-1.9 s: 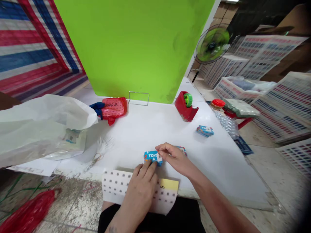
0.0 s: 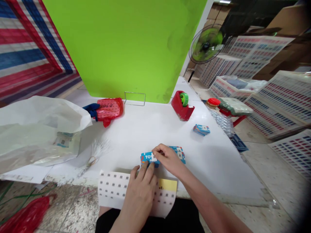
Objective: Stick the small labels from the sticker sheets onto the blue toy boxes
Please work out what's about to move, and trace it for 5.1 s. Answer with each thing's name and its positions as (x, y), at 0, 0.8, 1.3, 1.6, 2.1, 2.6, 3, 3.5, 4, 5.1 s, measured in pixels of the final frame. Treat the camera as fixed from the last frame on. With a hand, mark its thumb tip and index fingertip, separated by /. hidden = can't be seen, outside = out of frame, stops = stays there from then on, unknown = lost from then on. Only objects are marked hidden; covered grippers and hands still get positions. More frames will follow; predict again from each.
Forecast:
white sticker sheet with yellow strip: (137, 193) (137, 193) (137, 194) (137, 193) (140, 198) (137, 201) (143, 204) (150, 212) (149, 207) (141, 192)
blue TOYS card: (150, 157) (150, 157) (150, 157) (150, 157) (158, 151) (177, 156) stops
small white label: (154, 157) (154, 157) (154, 157) (154, 158) (161, 152) (180, 156) (181, 158) (181, 158) (181, 158) hidden
left hand: (152, 179)/(155, 175) (151, 179)/(155, 175) (153, 176)/(155, 175) (153, 180)/(156, 179) (149, 194)/(157, 197) (145, 186)/(151, 193) (148, 181)/(151, 185) (150, 181)/(150, 192) (142, 181)/(145, 189) (149, 179)/(155, 177)
right hand: (154, 153)/(154, 156) (154, 153)/(154, 155) (154, 154)/(154, 155) (155, 154)/(155, 157) (161, 150)/(161, 145) (181, 152)/(178, 149) (165, 180)/(157, 177) (168, 185)/(158, 175) (166, 181)/(162, 184) (155, 153)/(155, 156)

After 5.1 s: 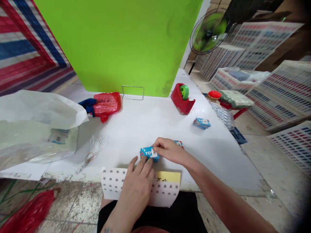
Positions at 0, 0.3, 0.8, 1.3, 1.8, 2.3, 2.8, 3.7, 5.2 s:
white sticker sheet with yellow strip: (141, 186) (141, 186) (141, 190) (142, 191) (144, 196) (152, 196) (153, 205) (147, 189) (146, 192)
blue TOYS card: (149, 153) (149, 153) (149, 153) (153, 151) (175, 151) (179, 152) stops
small white label: (154, 153) (154, 153) (154, 153) (156, 152) (178, 152) (179, 153) (179, 153) hidden hidden
left hand: (149, 174)/(154, 172) (149, 174)/(154, 172) (151, 171)/(155, 171) (148, 188)/(155, 189) (147, 190)/(152, 196) (148, 179)/(150, 185) (146, 178)/(149, 187) (150, 174)/(154, 171) (150, 171)/(154, 171)
right hand: (154, 148)/(155, 151) (154, 148)/(154, 151) (154, 149)/(154, 150) (156, 148)/(158, 149) (178, 148)/(175, 147) (167, 176)/(161, 176) (168, 181)/(155, 171) (154, 147)/(152, 149) (153, 150)/(152, 151)

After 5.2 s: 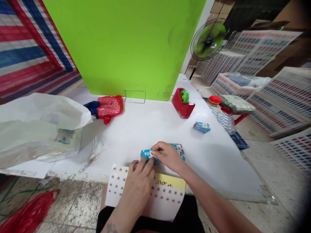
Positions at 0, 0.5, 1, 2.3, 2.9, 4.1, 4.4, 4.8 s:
white sticker sheet with yellow strip: (146, 193) (148, 191) (146, 193) (145, 196) (145, 193) (147, 193) (149, 208) (154, 209)
blue TOYS card: (149, 155) (152, 152) (150, 155) (151, 154) (157, 150) (171, 146) (177, 157) (177, 155)
small white label: (153, 154) (156, 153) (154, 155) (153, 154) (160, 150) (174, 148) (180, 157) (179, 159)
left hand: (151, 172)/(155, 173) (150, 187)/(154, 188) (150, 181)/(151, 181) (150, 179)/(152, 178) (150, 177)/(153, 175) (150, 184)/(153, 186) (147, 187)/(150, 194) (148, 186)/(149, 189)
right hand: (154, 152)/(153, 153) (157, 150)/(157, 151) (153, 153)/(154, 154) (154, 152)/(155, 153) (159, 149)/(159, 138) (172, 144)/(169, 146) (177, 158)/(172, 155) (169, 181)/(163, 180)

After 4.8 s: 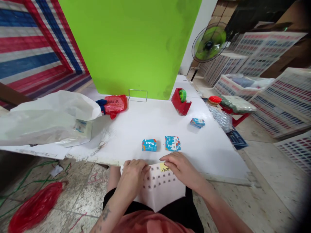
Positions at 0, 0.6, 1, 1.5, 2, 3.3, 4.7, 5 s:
white sticker sheet with yellow strip: (152, 183) (152, 187) (152, 187) (153, 184) (149, 172) (149, 171) (151, 176) (149, 173)
blue TOYS card: (149, 144) (149, 144) (149, 144) (149, 144) (149, 144) (149, 144) (155, 139) (150, 142)
left hand: (147, 166)/(148, 169) (148, 164)/(148, 172) (148, 163)/(147, 172) (145, 163)/(147, 170) (149, 160)/(153, 159) (151, 158)/(153, 159) (151, 170)/(153, 171) (151, 162)/(152, 164)
right hand: (165, 162)/(160, 162) (162, 166)/(155, 159) (162, 169)/(154, 163) (163, 158)/(161, 159) (154, 139)/(153, 141) (153, 141)/(152, 142) (158, 138)/(159, 140) (154, 140)/(154, 142)

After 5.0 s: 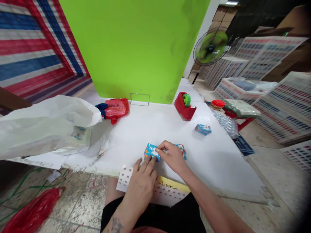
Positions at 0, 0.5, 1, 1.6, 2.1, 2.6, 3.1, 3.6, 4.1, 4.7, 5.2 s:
white sticker sheet with yellow strip: (153, 187) (152, 188) (155, 205) (159, 202) (163, 206) (157, 186) (157, 184) (157, 184) (157, 184) (157, 188) (157, 187)
blue TOYS card: (154, 151) (167, 147) (178, 152) (178, 149) stops
small white label: (156, 151) (170, 148) (180, 153) (179, 152) (179, 152) hidden hidden hidden hidden hidden hidden
left hand: (155, 174)/(155, 177) (156, 173)/(158, 175) (154, 184)/(159, 192) (152, 177)/(153, 184) (154, 175)/(153, 185) (152, 175)/(154, 177) (152, 174)/(156, 174) (154, 174)/(157, 175) (153, 174)/(157, 175) (156, 171)/(157, 172) (153, 177)/(156, 178)
right hand: (158, 148)/(158, 151) (170, 145)/(171, 141) (182, 157)/(176, 153) (173, 174)/(166, 169) (169, 181)/(162, 178) (164, 153)/(163, 156) (157, 150)/(157, 153) (157, 151)/(157, 154) (157, 151)/(157, 154) (157, 151)/(156, 153) (158, 150)/(158, 151)

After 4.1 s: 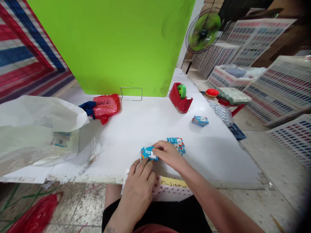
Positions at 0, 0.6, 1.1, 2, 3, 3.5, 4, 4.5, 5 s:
white sticker sheet with yellow strip: (156, 187) (157, 191) (156, 190) (158, 188) (159, 196) (159, 202) (163, 202) (162, 197) (161, 195)
blue TOYS card: (149, 153) (149, 153) (151, 150) (152, 150) (156, 147) (175, 144) (178, 139) stops
loose pile of blue TOYS cards: (176, 145) (176, 145) (176, 145) (176, 145) (176, 145) (176, 145) (182, 126) (178, 125) (179, 127)
small white label: (153, 153) (153, 153) (154, 151) (156, 150) (159, 149) (179, 145) (181, 140) stops
left hand: (151, 176)/(156, 176) (154, 172)/(156, 172) (152, 179)/(155, 179) (158, 181)/(154, 180) (160, 187)/(156, 188) (153, 194)/(155, 199) (152, 181)/(154, 190) (152, 186)/(153, 194) (150, 180)/(151, 188)
right hand: (154, 150)/(154, 153) (154, 151)/(154, 153) (155, 149)/(155, 151) (156, 148)/(156, 150) (157, 150)/(161, 150) (178, 142)/(175, 143) (181, 153)/(175, 148) (182, 132)/(173, 120) (180, 132)/(176, 122)

